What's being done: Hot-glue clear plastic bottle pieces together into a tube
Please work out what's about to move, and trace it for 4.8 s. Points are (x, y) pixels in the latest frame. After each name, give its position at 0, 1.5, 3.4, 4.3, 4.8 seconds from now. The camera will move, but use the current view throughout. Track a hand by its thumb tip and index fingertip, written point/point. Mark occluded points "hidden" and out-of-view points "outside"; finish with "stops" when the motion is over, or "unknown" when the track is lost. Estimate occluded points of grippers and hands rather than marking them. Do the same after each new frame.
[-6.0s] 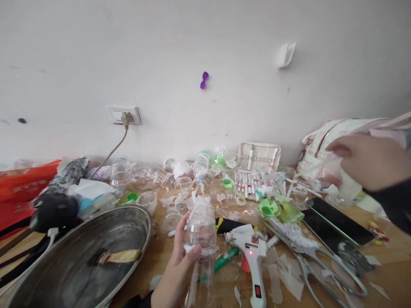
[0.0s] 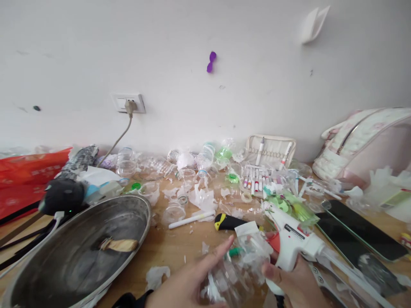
white hot glue gun: (290, 242) (283, 246) (281, 248) (279, 248) hidden
clear plastic bottle tube: (226, 281) (221, 267) (229, 285) (233, 281) (231, 286)
clear plastic bottle top piece: (254, 252) (237, 244) (247, 258) stops
left hand: outside/(232, 238) (223, 280)/(226, 234) outside/(234, 260) (224, 306)/(237, 261) outside/(234, 246)
right hand: (262, 262)/(260, 237) (263, 250)/(256, 242) (258, 283)/(252, 260) (257, 281)/(250, 258) unknown

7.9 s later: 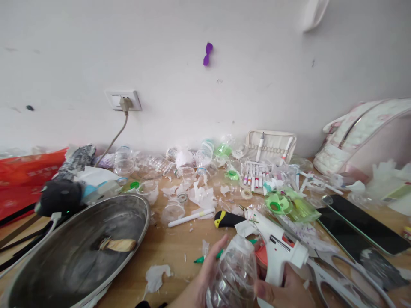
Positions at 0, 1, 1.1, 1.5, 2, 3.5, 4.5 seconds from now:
white hot glue gun: hidden (274, 247) (275, 246) (272, 246) (275, 246) (281, 246) (285, 250)
clear plastic bottle tube: (230, 284) (229, 279) (228, 279) (231, 279) (231, 282) (210, 278) (231, 276)
clear plastic bottle top piece: (240, 252) (237, 248) (237, 248) (240, 249) (242, 252) (247, 243) (252, 258)
left hand: outside/(228, 239) outside/(229, 241) outside/(228, 240) outside/(230, 245) outside/(227, 258) (203, 239)/(214, 239) (211, 277)/(227, 243)

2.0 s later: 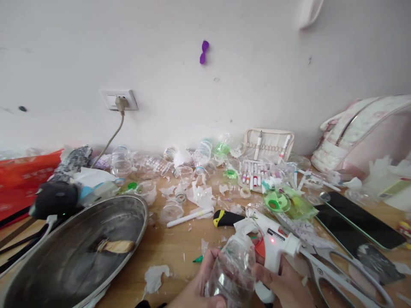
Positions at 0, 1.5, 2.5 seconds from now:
white hot glue gun: (274, 244) (280, 243) (283, 248)
clear plastic bottle tube: (230, 281) (209, 277) (230, 275)
clear plastic bottle top piece: (241, 251) (246, 242) (250, 257)
left hand: outside/(226, 257) (202, 239)/(213, 238) (210, 276)/(225, 242)
right hand: (255, 264)/(251, 243) (258, 254)/(259, 252) (254, 268)/(253, 246)

